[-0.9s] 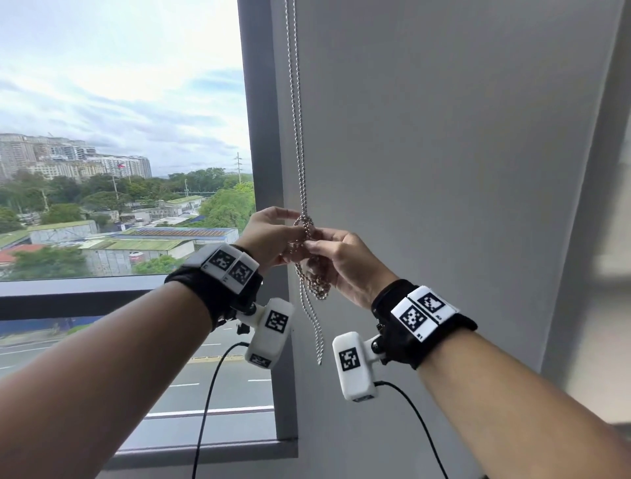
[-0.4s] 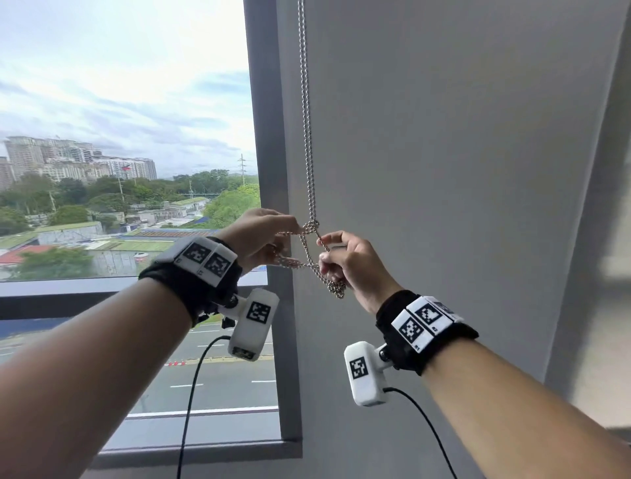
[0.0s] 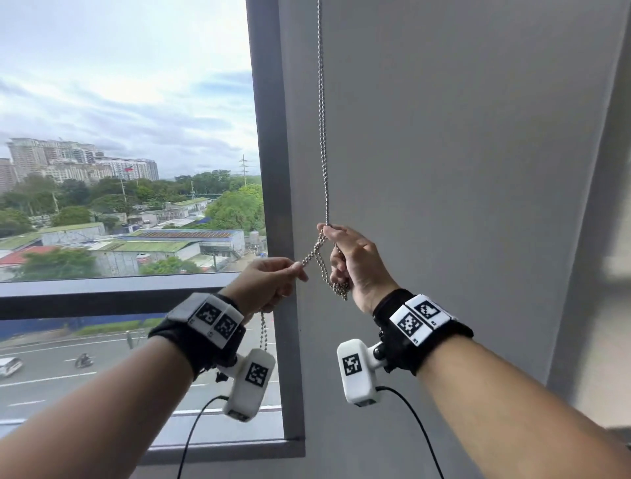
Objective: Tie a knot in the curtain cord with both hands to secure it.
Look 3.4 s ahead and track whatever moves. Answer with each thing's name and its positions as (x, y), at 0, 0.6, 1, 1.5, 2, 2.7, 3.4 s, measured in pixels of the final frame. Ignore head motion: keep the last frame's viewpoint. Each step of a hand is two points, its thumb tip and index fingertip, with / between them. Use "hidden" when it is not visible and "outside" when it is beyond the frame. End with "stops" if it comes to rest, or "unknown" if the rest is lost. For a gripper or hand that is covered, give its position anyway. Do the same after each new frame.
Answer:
silver beaded curtain cord: (323, 236) (319, 278) (320, 284) (321, 293) (314, 297) (317, 302) (312, 292)
left hand: (302, 264)/(305, 280) (314, 291)/(317, 295) (309, 287)/(314, 299) (313, 290)/(319, 293) (310, 284)/(313, 306) (314, 319)/(323, 326) (316, 303)/(314, 310)
right hand: (325, 232)/(320, 232) (313, 248)/(304, 268) (316, 261)/(308, 276) (314, 270)/(301, 287) (310, 273)/(294, 288) (316, 276)/(308, 302) (319, 278)/(339, 309)

